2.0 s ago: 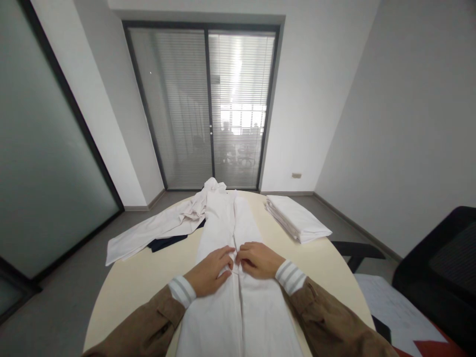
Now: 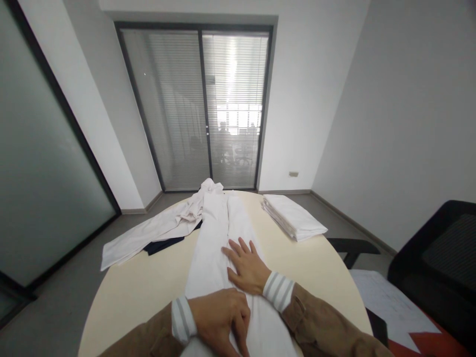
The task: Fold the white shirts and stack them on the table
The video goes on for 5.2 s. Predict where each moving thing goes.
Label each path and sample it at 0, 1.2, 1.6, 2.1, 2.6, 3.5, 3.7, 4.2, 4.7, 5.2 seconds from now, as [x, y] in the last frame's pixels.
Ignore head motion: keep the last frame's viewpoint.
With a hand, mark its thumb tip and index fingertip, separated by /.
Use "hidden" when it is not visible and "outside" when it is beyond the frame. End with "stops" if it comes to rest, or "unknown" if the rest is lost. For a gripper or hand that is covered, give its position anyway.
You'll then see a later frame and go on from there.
white shirt: [231, 266] [239, 266] [239, 263] [237, 255] [237, 253] [239, 255] [239, 255] [239, 255] [240, 251] [242, 252]
left hand: outside [227, 261]/[230, 247] [224, 241]/[226, 233] [218, 214]/[219, 208] [217, 211]/[220, 205] [219, 208]/[218, 205] [218, 208]/[218, 209] [222, 215]/[220, 210] [222, 210]/[221, 197] [223, 212]/[217, 201]
right hand: [228, 272]/[223, 250] [240, 248]/[232, 238] [238, 249]/[232, 241] [239, 250]/[232, 240] [237, 233]/[230, 226] [257, 224]/[259, 213] [257, 224]/[259, 213] [254, 227]/[257, 210] [256, 218]/[256, 203] [260, 220]/[278, 194]

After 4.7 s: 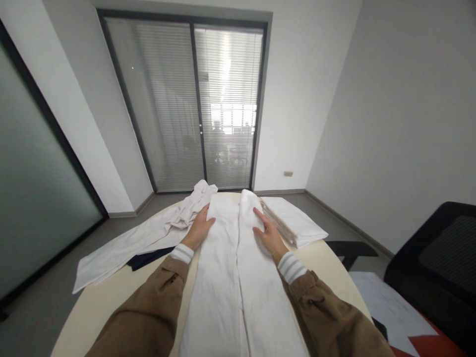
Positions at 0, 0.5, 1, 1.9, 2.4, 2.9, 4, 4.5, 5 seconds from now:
white shirt: [237, 266] [241, 272] [241, 291] [243, 306] [240, 310] [239, 309] stops
left hand: [217, 218]/[215, 203] [217, 225]/[211, 211] [189, 245]/[193, 254] [209, 252]/[206, 259] [209, 268]/[211, 251] [198, 262]/[206, 244] [208, 256]/[209, 248] [208, 254]/[209, 252] [208, 255]/[209, 256]
right hand: [254, 227]/[254, 209] [260, 232]/[280, 201] [267, 247]/[267, 217] [275, 246]/[258, 256] [265, 243]/[270, 252] [268, 255]/[262, 244] [254, 250]/[253, 250] [250, 252]/[247, 249] unknown

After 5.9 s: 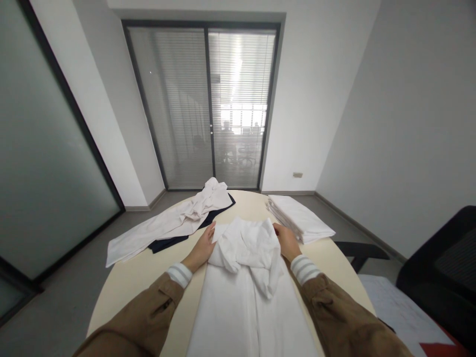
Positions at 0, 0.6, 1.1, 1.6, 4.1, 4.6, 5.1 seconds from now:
left hand: [225, 242]/[217, 221] [226, 258]/[221, 225] [224, 247]/[220, 231] [222, 248]/[214, 232] [223, 230]/[212, 215] [224, 239]/[213, 223] [225, 258]/[225, 244]
right hand: [274, 234]/[267, 233] [274, 233]/[269, 230] [270, 231]/[268, 225] [273, 232]/[270, 229] [268, 234]/[271, 218] [268, 236]/[270, 220] [270, 241]/[266, 226]

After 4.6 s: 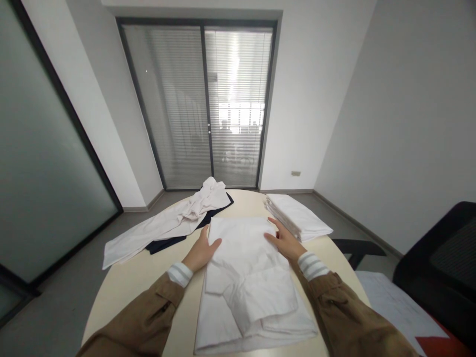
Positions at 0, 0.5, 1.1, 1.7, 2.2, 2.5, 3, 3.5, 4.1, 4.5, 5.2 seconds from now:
white shirt: [247, 280] [249, 283] [250, 286] [251, 287] [250, 286] [247, 284] [246, 280] [245, 280] [244, 278] [244, 255] [245, 256]
left hand: [221, 239]/[210, 223] [223, 258]/[222, 244] [223, 251]/[223, 257] [217, 245]/[216, 244] [219, 232]/[216, 233] [219, 230]/[217, 229] [220, 234]/[218, 221] [225, 244]/[225, 231] [228, 256]/[223, 240] [229, 249]/[226, 233] [241, 308]/[252, 267]
right hand: [265, 235]/[268, 220] [267, 240]/[264, 225] [268, 242]/[262, 228] [268, 235]/[265, 223] [267, 233]/[261, 225] [263, 235]/[260, 220] [261, 233]/[265, 217] unknown

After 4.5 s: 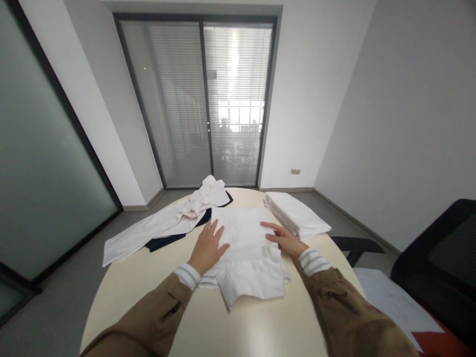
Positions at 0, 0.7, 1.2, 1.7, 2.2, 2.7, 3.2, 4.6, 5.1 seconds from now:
white shirt: [242, 252] [244, 253] [244, 251] [244, 249] [240, 240] [240, 240] [243, 247] [243, 267] [244, 275]
left hand: [228, 246]/[225, 230] [238, 304]/[250, 264] [224, 274]/[238, 270] [229, 284]/[247, 263] [229, 261]/[236, 249] [229, 257]/[236, 249] [235, 276]/[241, 265] [208, 272]/[213, 242] [216, 243]/[219, 229]
right hand: [265, 236]/[260, 224] [270, 250]/[259, 229] [276, 250]/[260, 233] [268, 243]/[263, 230] [276, 249]/[280, 250] [275, 258]/[275, 249] [271, 256]/[268, 245] [271, 246]/[269, 246] [266, 260]/[262, 243]

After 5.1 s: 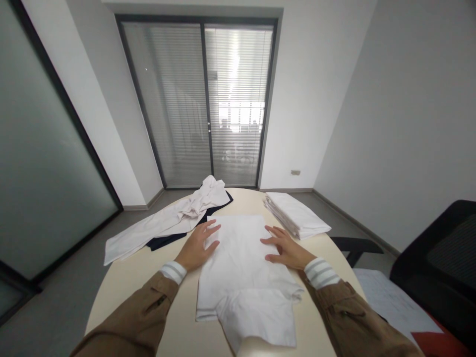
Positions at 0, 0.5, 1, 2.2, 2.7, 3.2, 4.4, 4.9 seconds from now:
white shirt: [245, 274] [247, 280] [245, 278] [246, 285] [247, 283] [245, 281] [247, 267] [248, 252]
left hand: [217, 242]/[220, 228] [229, 282]/[239, 273] [229, 237]/[232, 241] [207, 227]/[213, 223] [214, 227]/[216, 225] [210, 224]/[215, 225] [221, 226]/[214, 212] [226, 236]/[224, 217]
right hand: [267, 259]/[262, 242] [254, 244]/[254, 240] unknown

